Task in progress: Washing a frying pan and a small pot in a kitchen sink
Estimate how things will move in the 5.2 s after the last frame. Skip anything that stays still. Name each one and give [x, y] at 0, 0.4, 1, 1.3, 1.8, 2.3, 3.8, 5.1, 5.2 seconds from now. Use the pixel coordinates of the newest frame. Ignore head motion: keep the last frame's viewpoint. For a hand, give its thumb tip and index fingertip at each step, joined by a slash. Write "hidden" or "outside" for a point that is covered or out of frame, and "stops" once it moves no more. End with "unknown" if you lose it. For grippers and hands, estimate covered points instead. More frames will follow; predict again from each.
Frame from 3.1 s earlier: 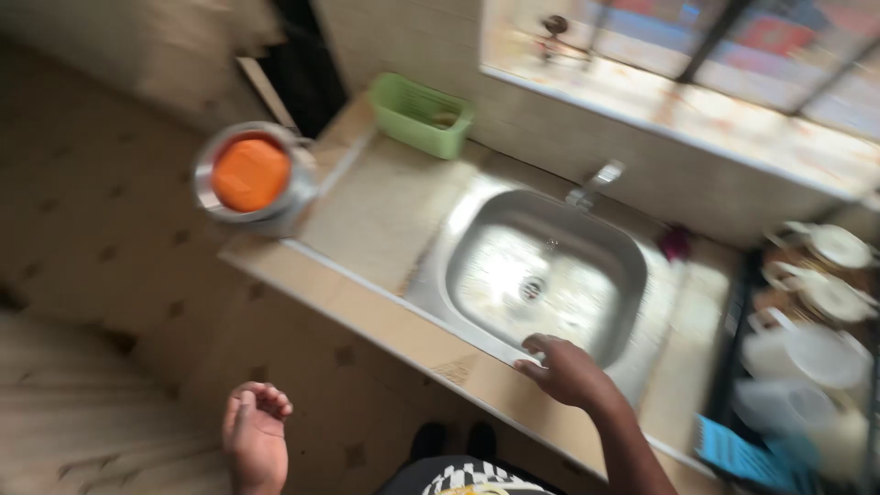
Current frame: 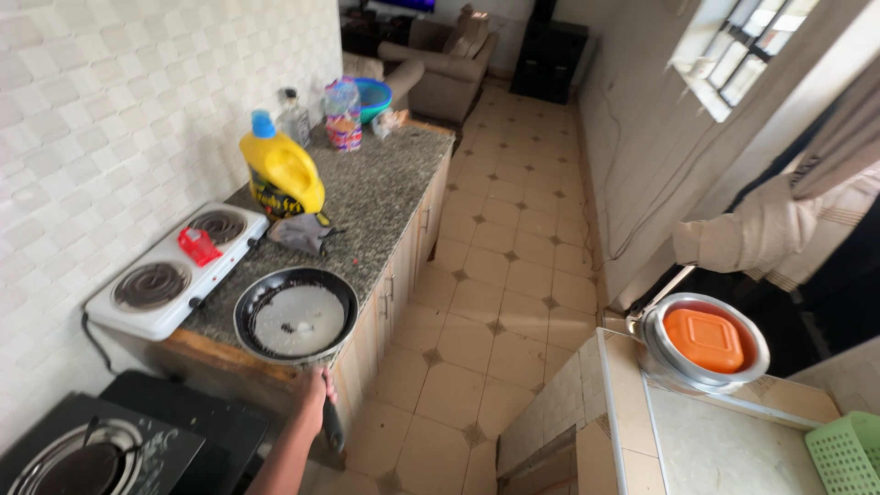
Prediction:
black frying pan: [297, 318] [377, 283] outside outside outside outside outside outside outside
left hand: [324, 376]/[324, 382] [354, 393]/[363, 403] outside outside outside outside outside outside outside

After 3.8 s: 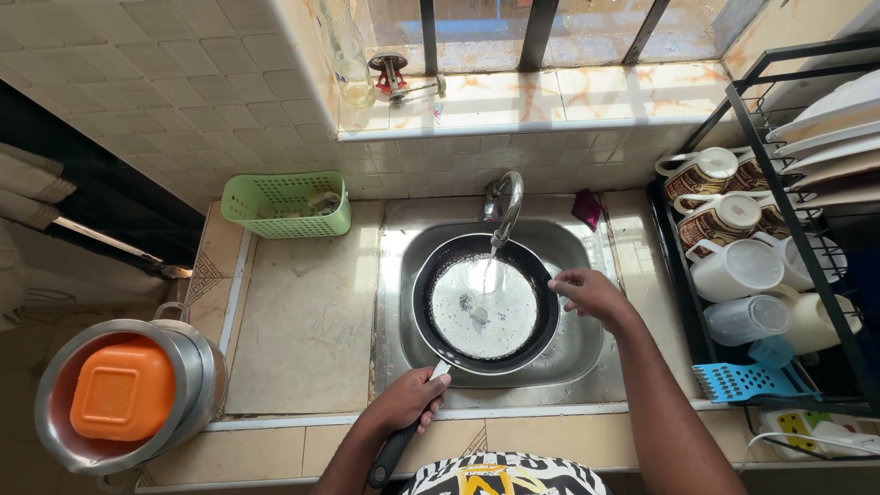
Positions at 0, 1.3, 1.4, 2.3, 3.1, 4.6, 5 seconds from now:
black frying pan: [484, 304] [478, 290] [481, 286] [506, 301] [455, 286] [471, 323] [490, 313]
left hand: [449, 376]/[438, 394] [448, 381]/[435, 394] [446, 378]/[439, 394] [460, 384]/[456, 391] [432, 386]/[434, 389] [456, 389]/[445, 396] [461, 391]/[453, 391]
right hand: [550, 284]/[553, 288] [537, 324]/[551, 308] [543, 323]/[545, 311] [581, 322]/[585, 312] [557, 335]/[559, 324] [559, 337]/[566, 327] [582, 319]/[580, 311]

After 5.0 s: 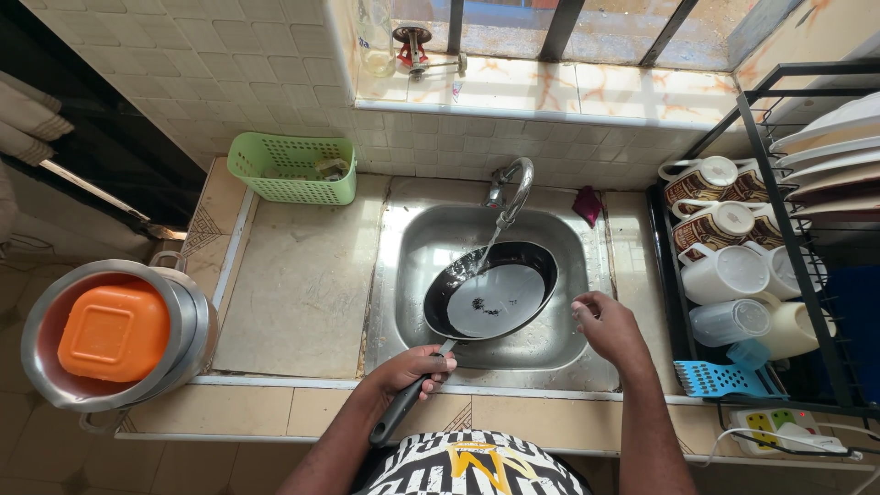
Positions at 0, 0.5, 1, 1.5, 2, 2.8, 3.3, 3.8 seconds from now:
black frying pan: [491, 292] [502, 275] [494, 267] [484, 275] [498, 287] [501, 289] [498, 270] [494, 262]
left hand: [455, 364]/[447, 363] [463, 371]/[451, 367] [461, 368]/[453, 366] [453, 371]/[453, 369] [467, 379]/[461, 374] [465, 381]/[458, 376] [468, 377]/[456, 373] [463, 373]/[453, 371]
right hand: [577, 307]/[575, 301] [596, 297]/[593, 294] [583, 288]/[579, 289] [503, 319]/[503, 303] [452, 289]/[458, 250] [464, 264]/[481, 230] [454, 327]/[437, 309] [539, 304]/[534, 296]

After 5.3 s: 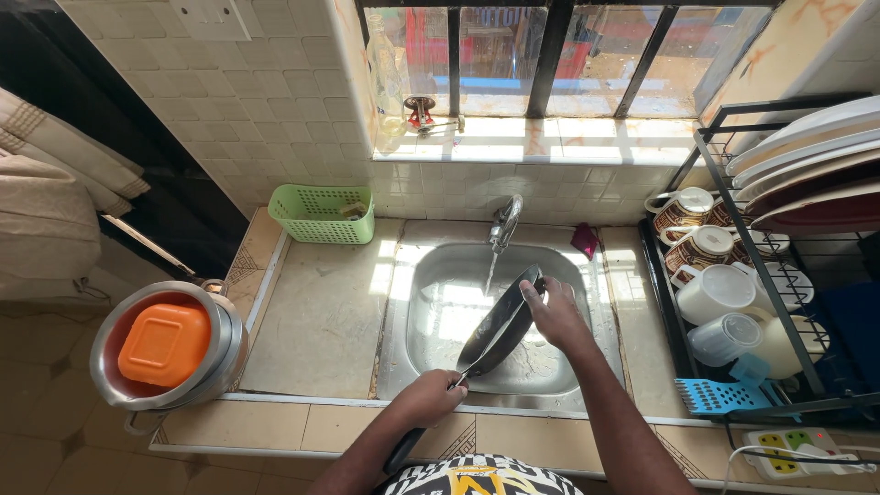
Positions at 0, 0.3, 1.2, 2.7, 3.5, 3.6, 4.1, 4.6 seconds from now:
black frying pan: [500, 325] [503, 325] [503, 310] [505, 301] [500, 304] [502, 306] [496, 299] [515, 295]
left hand: [461, 388]/[465, 398] [474, 385]/[478, 399] [473, 360]/[487, 363] [472, 353]/[480, 360] [466, 358]/[476, 360] [465, 360]/[475, 362] [462, 354]/[470, 357] [469, 351]/[479, 355]
right hand: [524, 281]/[547, 275] [502, 273]/[521, 257] [466, 284]/[467, 267] [458, 290]/[471, 264] [473, 261]/[467, 258] [479, 255]/[476, 255] [538, 269]/[541, 285] [559, 261]/[563, 280]

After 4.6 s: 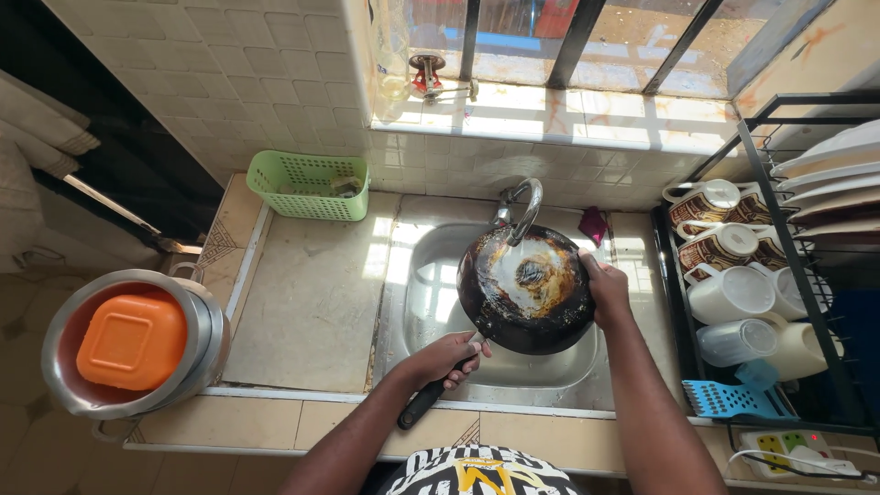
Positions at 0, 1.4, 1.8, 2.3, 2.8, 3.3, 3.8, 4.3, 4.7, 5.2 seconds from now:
black frying pan: [527, 289] [587, 261] [600, 256] [604, 265] [596, 275] [529, 282] [493, 274] [495, 277] [486, 294] [463, 296]
left hand: [477, 350]/[487, 353] [501, 236]/[490, 276] [508, 233]/[507, 275] [507, 255]/[500, 290] [467, 278]/[444, 294] [430, 347]/[426, 362] [428, 370]/[413, 380] [427, 376]/[413, 381] [412, 394]/[400, 384] [405, 423]/[391, 404]
right hand: [576, 253]/[576, 272] [678, 271]/[646, 285] [690, 283]/[667, 300] [707, 288]/[676, 307] [690, 287]/[673, 289] [596, 268]/[584, 277] [536, 281]/[549, 276] [525, 296]/[536, 291] [495, 322]/[488, 315] [419, 372]/[411, 380]

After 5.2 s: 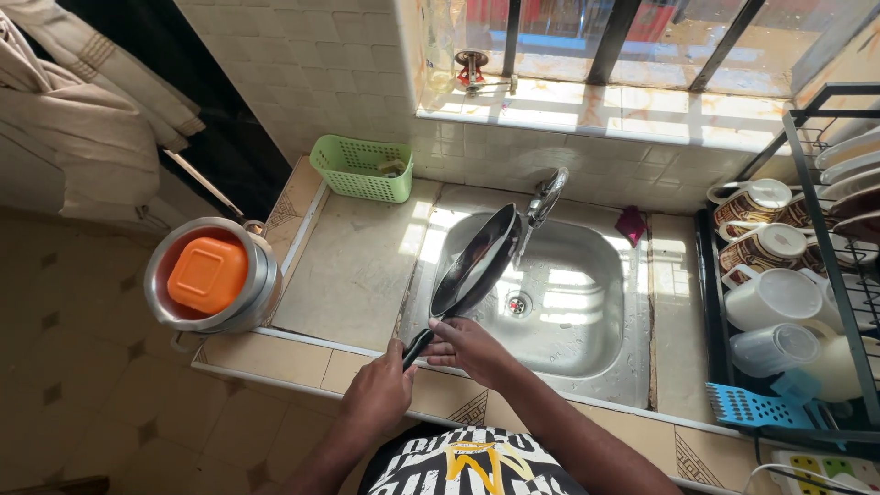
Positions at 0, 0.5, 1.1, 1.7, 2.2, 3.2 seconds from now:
black frying pan: [477, 264] [453, 217] [467, 189] [589, 320] [641, 314] [589, 285]
left hand: [412, 370]/[403, 354] [465, 375]/[439, 347] [424, 301]/[416, 287] [489, 228]/[486, 229] [539, 199]/[530, 210] [432, 293]/[432, 287]
right hand: [428, 322]/[422, 332] [434, 320]/[433, 310] [543, 291]/[548, 301] [639, 416]/[631, 400] [677, 424]/[656, 421] [613, 401]/[610, 394]

